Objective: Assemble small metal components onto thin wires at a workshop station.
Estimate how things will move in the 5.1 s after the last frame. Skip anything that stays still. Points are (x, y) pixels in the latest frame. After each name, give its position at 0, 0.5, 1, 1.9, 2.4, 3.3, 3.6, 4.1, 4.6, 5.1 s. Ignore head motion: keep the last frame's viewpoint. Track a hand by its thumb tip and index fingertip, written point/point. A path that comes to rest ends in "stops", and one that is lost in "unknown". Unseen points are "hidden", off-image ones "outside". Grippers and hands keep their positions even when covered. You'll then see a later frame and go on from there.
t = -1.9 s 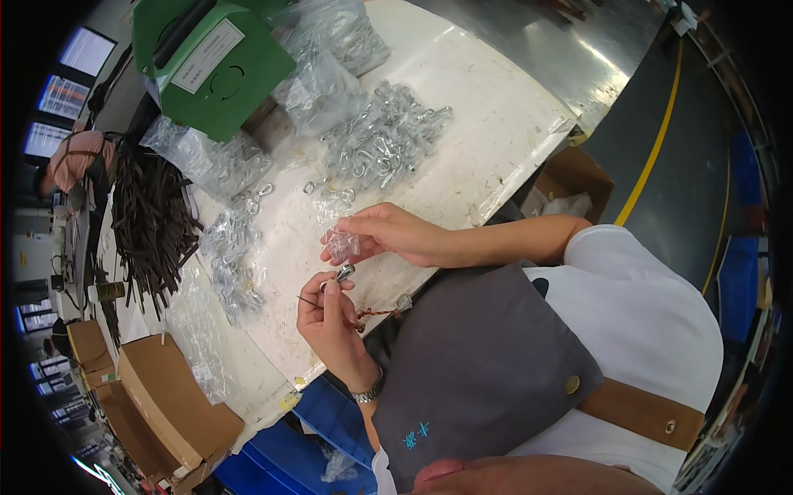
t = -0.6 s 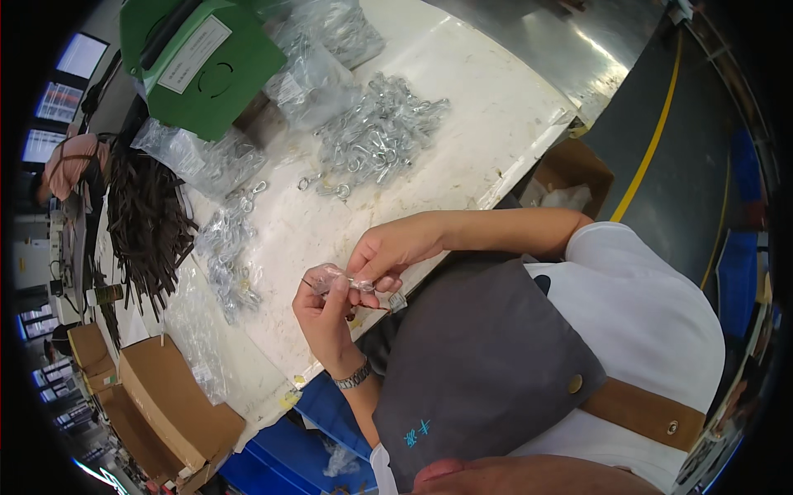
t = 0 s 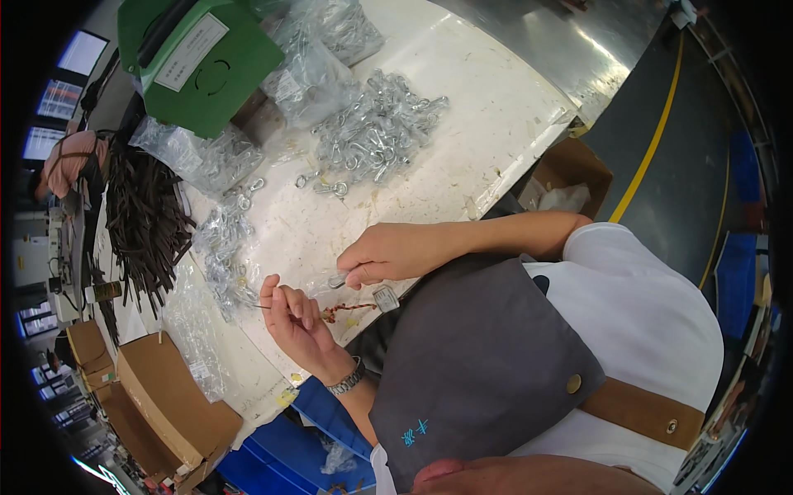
thin metal pick with red braided cord and tag: (335, 311) (371, 309) (357, 310) hidden hidden hidden hidden (346, 305) stops
silver swivel snap hook: (339, 280) (349, 274) (339, 239) hidden hidden hidden hidden hidden hidden hidden
small clear plastic sleeve: (322, 285) (347, 274) (336, 240) hidden hidden hidden hidden hidden hidden hidden
silver swivel snap hook: hidden hidden hidden hidden hidden (371, 225) (362, 236) (325, 263) (322, 265) (318, 257)
left hand: (288, 288)/(288, 273) (352, 286)/(350, 259) (327, 278)/(325, 261) (291, 248)/(285, 249) (374, 231)/(366, 227) (345, 236)/(349, 239) (344, 242)/(346, 242) (299, 277)/(307, 274) (303, 279)/(314, 280) (322, 269)/(314, 255)
right hand: (355, 284)/(364, 282) (361, 276)/(372, 283) (351, 240)/(363, 242) (364, 253)/(356, 246) (416, 218)/(422, 226) (400, 210)/(407, 227) (379, 225)/(387, 237) (334, 266)/(345, 270) (318, 258)/(331, 268) (328, 260)/(333, 261)

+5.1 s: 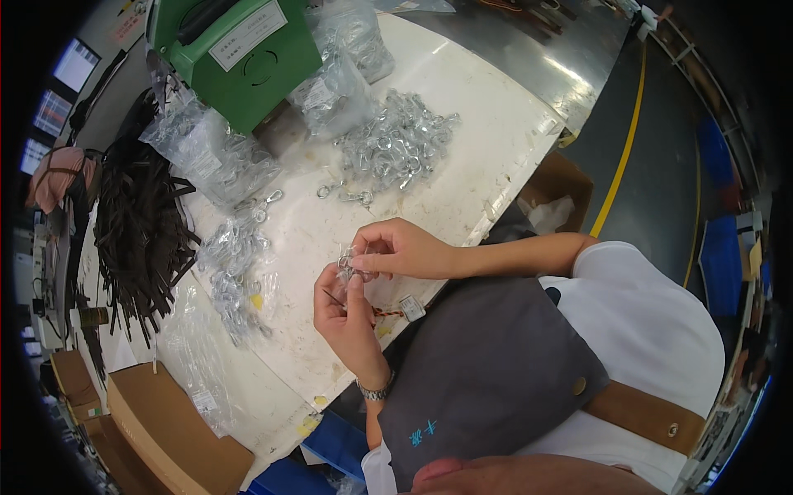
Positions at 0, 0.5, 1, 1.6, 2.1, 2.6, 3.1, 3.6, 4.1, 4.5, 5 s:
thin metal pick with red braided cord and tag: (377, 312) (406, 308) (397, 306) (387, 315) (400, 311) (368, 318) (391, 313) (371, 322) (403, 321) (336, 350) (317, 375)
silver swivel snap hook: (347, 264) (375, 266) (371, 269) (366, 270) (368, 262) (375, 246) (395, 290) (375, 290) (381, 286) hidden hidden
small clear plastic sleeve: (354, 269) (379, 230) (376, 232) (372, 250) (367, 249) (369, 229) (367, 285) (360, 292) (378, 286) hidden hidden
left hand: (354, 276)/(342, 263) (377, 269)/(379, 265) (372, 272)/(372, 266) (356, 283)/(352, 273) (365, 275)/(369, 279) (334, 287)/(342, 279) (377, 280)/(374, 283) (343, 299)/(336, 277) (383, 295)/(377, 273) (298, 312)/(298, 308) (275, 341)/(269, 344)
right hand: (359, 266)/(362, 268) (367, 242)/(374, 248) (372, 217)/(357, 239) (368, 238)/(352, 259) (371, 244)/(347, 261) (372, 240)/(371, 268) (395, 289)/(398, 306) (396, 290)/(405, 302) (392, 285)/(400, 297) (387, 178)/(369, 159) (395, 270)/(379, 262)

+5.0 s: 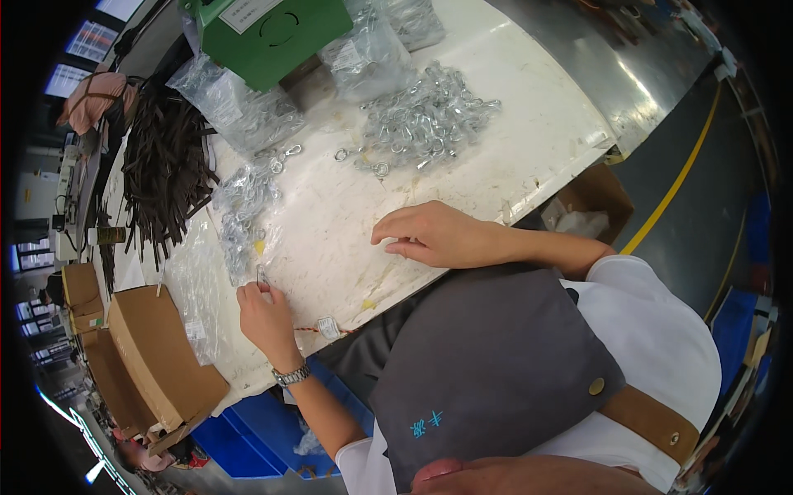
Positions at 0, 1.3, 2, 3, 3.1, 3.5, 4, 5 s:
thin metal pick with red braided cord and tag: (302, 329) (356, 316) (364, 299) (385, 301) (382, 298) (395, 299) (395, 295) (376, 301)
silver swivel snap hook: (263, 278) (359, 256) (374, 238) (371, 231) (366, 232) (370, 233) (374, 241) (367, 250)
small clear plastic sleeve: (263, 276) (348, 261) (358, 248) (379, 238) (370, 245) (386, 239) (374, 216) (375, 226)
left hand: (271, 288)/(264, 291) (347, 266)/(347, 252) (346, 257)/(339, 249) (371, 250)/(374, 246) (364, 251)/(370, 247) (381, 246)/(387, 247) (379, 246)/(389, 246) (354, 260)/(356, 247)
right hand: (392, 251)/(379, 238) (376, 262)/(379, 248) (382, 248)/(379, 241) (376, 222)/(368, 222) (379, 226)/(369, 223) (377, 229)/(379, 224) (372, 216)/(370, 220) (373, 206)/(361, 226)

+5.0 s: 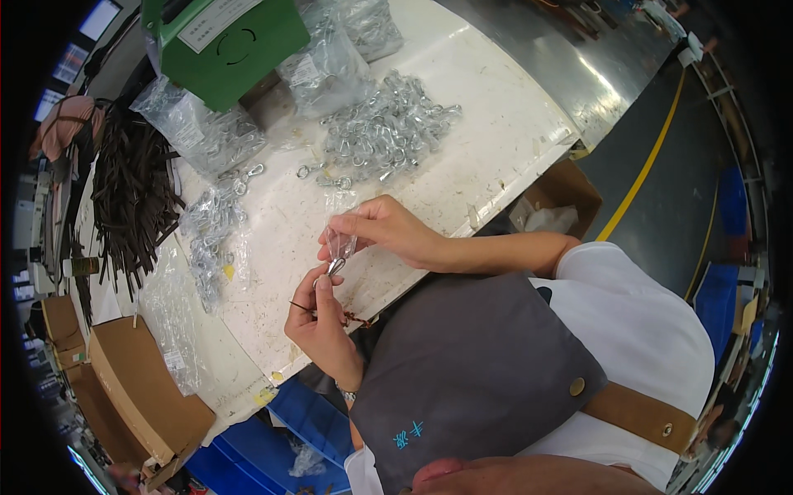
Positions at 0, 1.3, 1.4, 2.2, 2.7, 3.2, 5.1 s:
thin metal pick with red braided cord and tag: (348, 317) (361, 303) (361, 303) (345, 314) (317, 320) hidden (290, 335)
silver swivel snap hook: (335, 266) (329, 239) (329, 238) (354, 284) (342, 277) (345, 279) hidden
small clear plastic sleeve: (341, 241) (331, 223) (332, 222) (340, 283) (325, 277) (342, 279) hidden
left hand: (323, 277)/(324, 264) (327, 259)/(330, 263) (327, 258)/(331, 262) (330, 270)/(333, 268) (288, 286)/(283, 265) (348, 294)/(346, 264) (266, 289)/(261, 289)
right hand: (336, 221)/(326, 242) (334, 247)/(312, 245) (334, 248)/(313, 247) (352, 284)/(355, 298) (354, 283)/(362, 287) (357, 283)/(363, 294) (366, 283)/(357, 278)

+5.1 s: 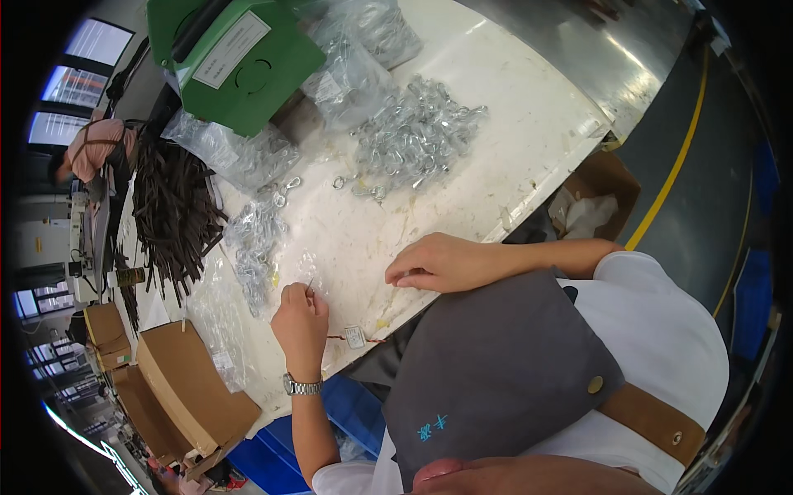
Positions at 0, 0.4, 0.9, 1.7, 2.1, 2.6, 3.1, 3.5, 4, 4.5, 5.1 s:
thin metal pick with red braided cord and tag: (335, 337) (352, 320) (367, 312) (372, 314) (371, 316) (387, 305) (364, 309) (369, 312) (344, 305) (330, 312) (328, 307)
silver swivel snap hook: hidden (350, 284) (371, 260) (364, 269) (367, 268) (364, 262) (366, 256) (364, 257) (401, 160) hidden hidden
left hand: (311, 295)/(306, 295) (340, 291)/(338, 292) (350, 269)/(355, 274) (332, 273)/(347, 268) (351, 272)/(349, 268) (369, 265)/(362, 256) (341, 266)/(340, 257) (348, 269)/(346, 262) (317, 236)/(316, 226) (290, 261)/(284, 231) (302, 250)/(294, 239)
right hand: (404, 288)/(396, 282) (360, 284)/(352, 275) (387, 261)/(377, 264) (382, 259)/(372, 261) (383, 258)/(371, 258) (386, 261)/(359, 256) (384, 249)/(373, 251) (383, 250)/(377, 250) (404, 177)/(389, 171) (427, 180)/(412, 165) (397, 268)/(386, 263)

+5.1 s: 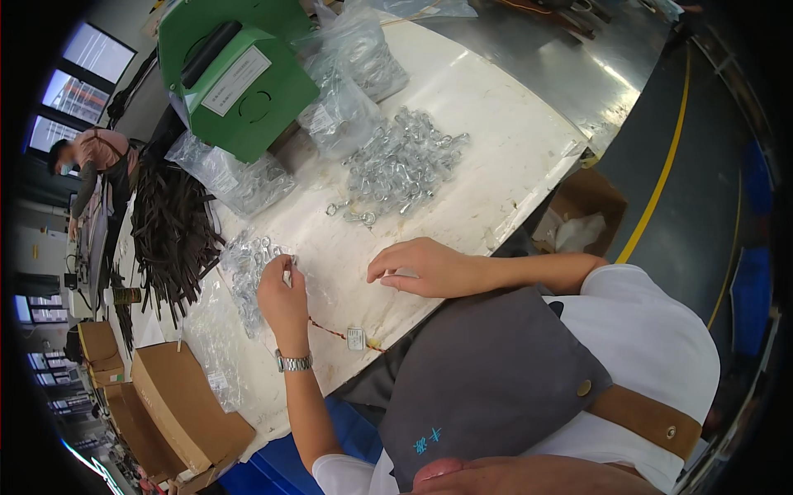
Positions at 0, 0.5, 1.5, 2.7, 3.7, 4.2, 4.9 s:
thin metal pick with red braided cord and tag: (321, 327) (366, 316) (368, 321) (404, 317) (380, 332) (383, 328) (369, 329)
silver swivel snap hook: (289, 265) (355, 271) (369, 290) (367, 270) (362, 283) (354, 278) (363, 266)
small clear plastic sleeve: hidden (356, 276) (392, 294) (375, 269) (366, 266) (361, 266) (362, 253)
left hand: (296, 271)/(289, 260) (352, 271)/(348, 264) (359, 286)/(356, 282) (372, 276)/(378, 269) (351, 293)/(350, 284) (349, 292)/(345, 282) (342, 294)/(342, 284)
right hand: (386, 285)/(375, 280) (360, 275)/(362, 259) (378, 294)/(384, 295) (360, 247)/(347, 267) (365, 244)/(348, 259) (364, 248)/(346, 264) (365, 267)/(343, 249)

